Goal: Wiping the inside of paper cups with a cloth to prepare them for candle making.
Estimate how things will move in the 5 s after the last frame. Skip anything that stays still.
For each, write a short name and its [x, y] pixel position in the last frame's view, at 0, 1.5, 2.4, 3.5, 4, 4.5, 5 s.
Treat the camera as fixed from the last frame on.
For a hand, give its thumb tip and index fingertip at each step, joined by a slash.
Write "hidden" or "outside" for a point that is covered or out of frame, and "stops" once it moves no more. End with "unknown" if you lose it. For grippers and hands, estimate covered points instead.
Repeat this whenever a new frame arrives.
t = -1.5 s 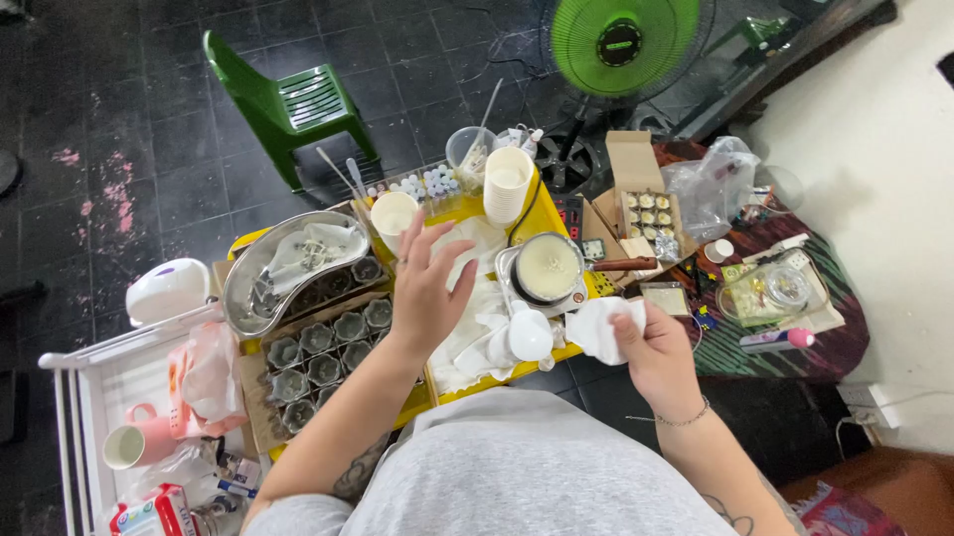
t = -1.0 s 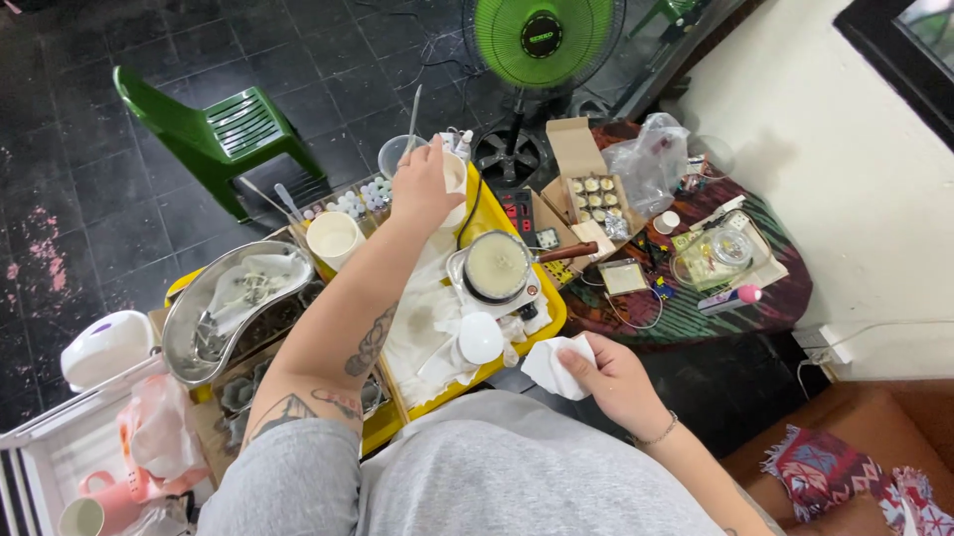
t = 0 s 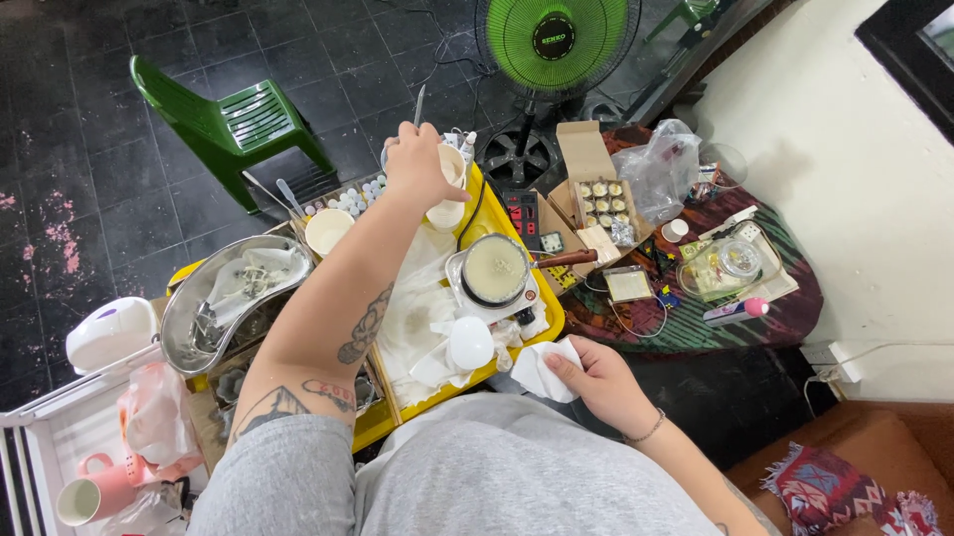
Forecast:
white wiping cloth: [544, 371] [517, 365] [515, 375] [507, 379] [552, 374] [529, 375] [500, 391]
white paper cup: [446, 167] [433, 348] [441, 352] [431, 408] [421, 306] [416, 239] [368, 328]
white paper cup: hidden [481, 339] [483, 343] [491, 328] [436, 169] [447, 185] [447, 185]
left hand: [467, 201]/[431, 140] [452, 375]/[455, 288] [465, 376]/[448, 287] [468, 366]/[475, 350] [423, 209]/[432, 203] [432, 211]/[412, 189] [325, 302]/[353, 296]
right hand: [551, 360]/[539, 358] [474, 377]/[467, 321] [482, 371]/[484, 316] [483, 368]/[502, 292] [532, 356]/[543, 283] [506, 369]/[508, 302] [477, 389]/[469, 309]

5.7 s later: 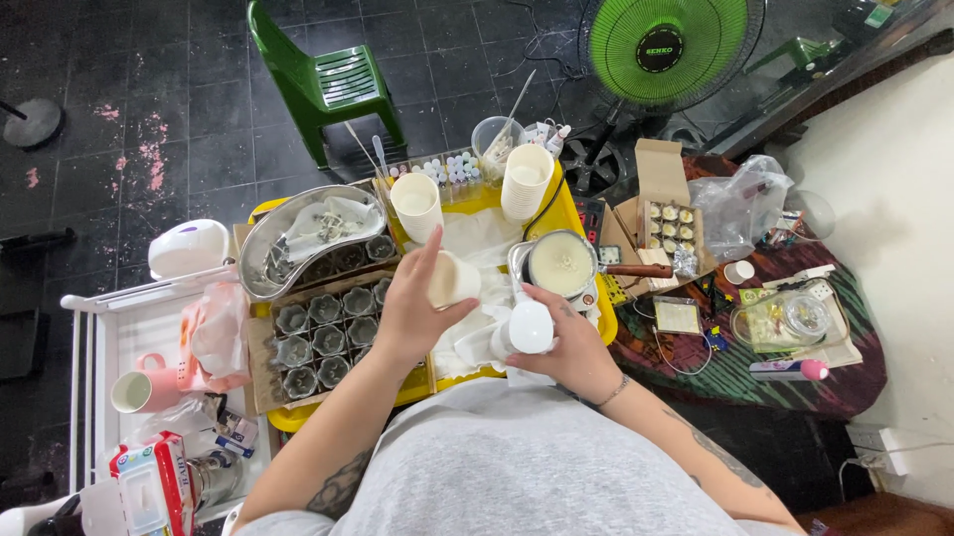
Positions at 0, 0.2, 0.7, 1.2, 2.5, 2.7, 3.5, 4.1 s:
white wiping cloth: [528, 375] [520, 370] [513, 361] hidden [505, 351] [510, 332] hidden hidden
white paper cup: [452, 280] [486, 273] [502, 265] [505, 265] [481, 313] [478, 307] [484, 291] [483, 314]
left hand: [473, 305]/[440, 225] [466, 285]/[499, 228] [489, 286]/[512, 228] [494, 288]/[512, 230] [497, 333]/[483, 284] [504, 349]/[478, 292] [491, 300]/[472, 264] [453, 277]/[480, 280]
right hand: [508, 363]/[524, 286] [500, 360]/[518, 291] [496, 348]/[509, 301] [495, 349]/[510, 305] [521, 377]/[496, 350] [565, 334]/[488, 287] [541, 394]/[487, 291] [506, 409]/[483, 348]

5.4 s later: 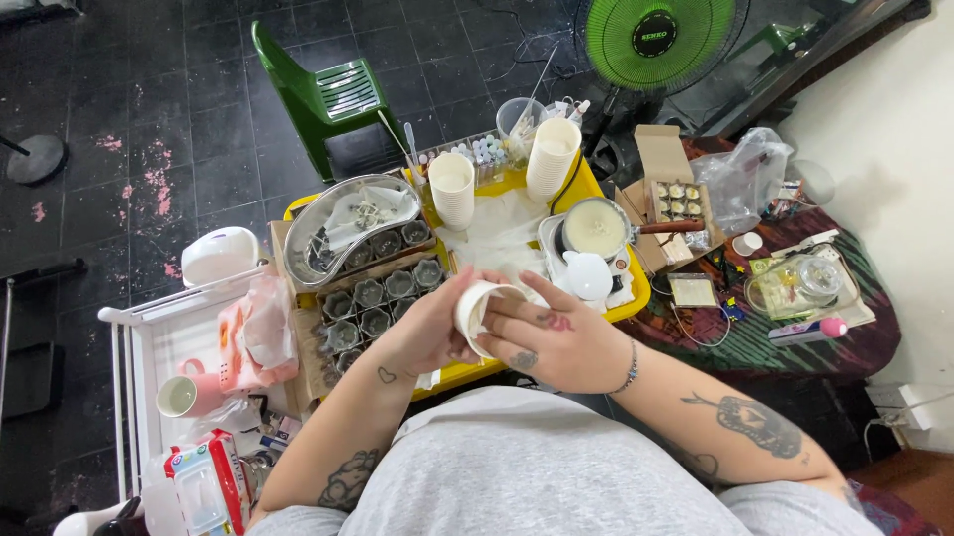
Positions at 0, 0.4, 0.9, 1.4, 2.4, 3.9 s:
white wiping cloth: hidden hidden hidden hidden [496, 310] [557, 285]
white paper cup: [486, 316] [462, 296] [455, 320] [460, 295] [455, 293] [525, 269]
left hand: [463, 266]/[501, 282] [422, 291]/[454, 267] [441, 274]/[474, 297] [421, 269]/[460, 263] [470, 322]/[444, 275] [505, 262]/[515, 252]
right hand: [510, 345]/[478, 334] [467, 359]/[453, 324] [486, 334]/[447, 316] [491, 383]/[450, 322] [505, 297]/[479, 272] [549, 301]/[560, 277]

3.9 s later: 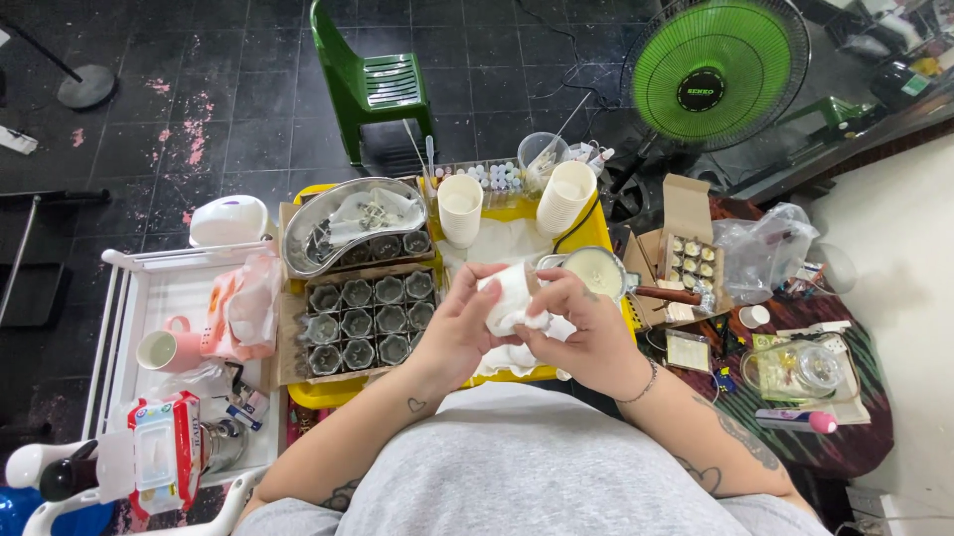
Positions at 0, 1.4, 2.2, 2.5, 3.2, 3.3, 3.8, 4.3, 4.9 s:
white wiping cloth: [534, 319] [544, 340] [530, 330] [528, 352] [533, 345] [529, 338] [603, 305] [616, 314] [623, 326]
white paper cup: [507, 295] [527, 318] [511, 305] [511, 320] [513, 305] [507, 304] [439, 204] [453, 174] [461, 183]
left hand: [489, 283]/[503, 274] [513, 307]/[541, 298] [473, 282]/[495, 280] [470, 276]/[514, 283] [512, 336]/[495, 279] [496, 321]/[489, 274] [420, 206]/[430, 178] [464, 192]/[427, 161] [567, 197]/[563, 164]
right hand: [523, 332]/[538, 312] [554, 335]/[555, 324] [544, 363]/[529, 350] [538, 339]/[514, 335] [529, 318]/[513, 311] [531, 330]/[520, 323] [635, 305]/[625, 288] [650, 311]/[638, 298] [656, 323]/[642, 307]

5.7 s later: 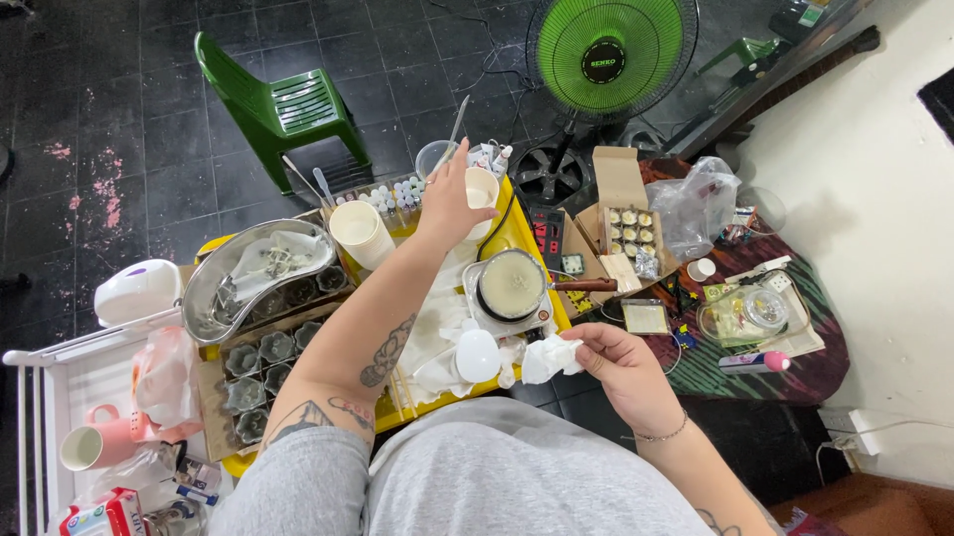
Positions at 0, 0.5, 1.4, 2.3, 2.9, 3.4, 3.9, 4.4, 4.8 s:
white wiping cloth: [550, 357] [552, 356] hidden hidden hidden hidden hidden hidden [465, 366]
white paper cup: [477, 189] [473, 170] [423, 361] [419, 347] [413, 349] [396, 357] [417, 364] [392, 354] [402, 343]
left hand: [497, 220]/[463, 142] [494, 196]/[451, 116] [455, 400]/[414, 319] [459, 377]/[432, 338] [356, 318]/[425, 314] [413, 380]/[403, 336] [405, 309]/[434, 336] [413, 374]/[393, 323] [365, 328]/[407, 310]
right hand: [578, 352]/[565, 335] [581, 347]/[566, 331] [454, 378]/[444, 389] [470, 344]/[437, 335] [440, 416]/[427, 372] [451, 451]/[408, 367] [478, 379]/[449, 366] [420, 404]/[401, 380] [493, 352]/[476, 353]

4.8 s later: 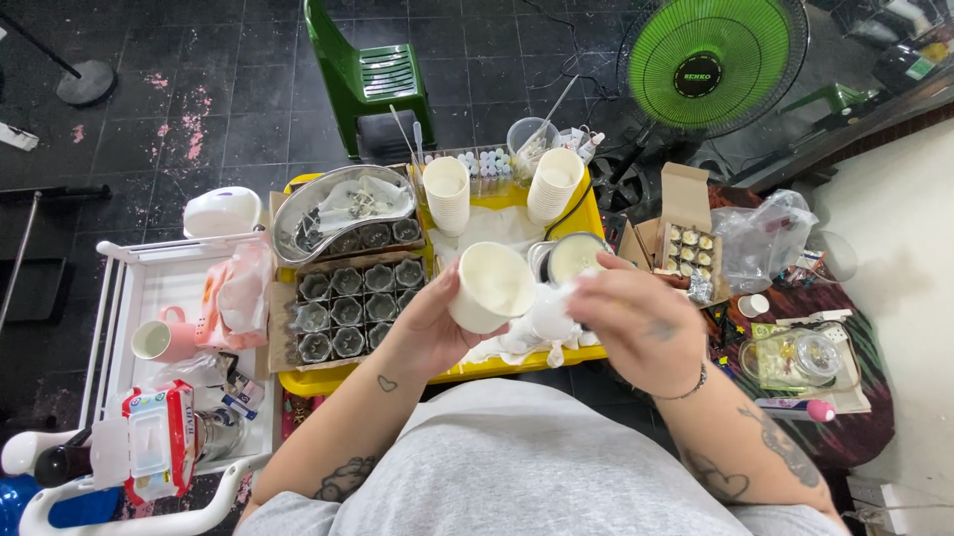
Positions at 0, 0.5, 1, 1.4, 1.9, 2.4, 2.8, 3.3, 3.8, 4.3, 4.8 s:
white wiping cloth: [553, 314] [494, 335] [548, 278] [557, 300] [568, 326] [632, 319] [661, 330] [663, 341] [649, 340] stops
white paper cup: [490, 286] [519, 287] [525, 301] [545, 325] [491, 250] [447, 174] stops
left hand: [455, 267]/[493, 259] [480, 307]/[496, 290] [528, 342]/[510, 336] [530, 351]/[533, 347] [505, 307]/[480, 250] [464, 187]/[440, 152] [551, 199]/[544, 156] [578, 191]/[556, 130] [583, 191]/[565, 120] [575, 195]/[569, 142] [565, 194]/[564, 143]
right hand: [580, 307]/[570, 301] [519, 351]/[496, 346] [547, 328]/[540, 262] [556, 370]/[511, 303] [570, 340]/[549, 310] [643, 321]/[626, 298] [671, 330]/[654, 307] [672, 342]/[656, 321] [659, 338]/[642, 320] stops

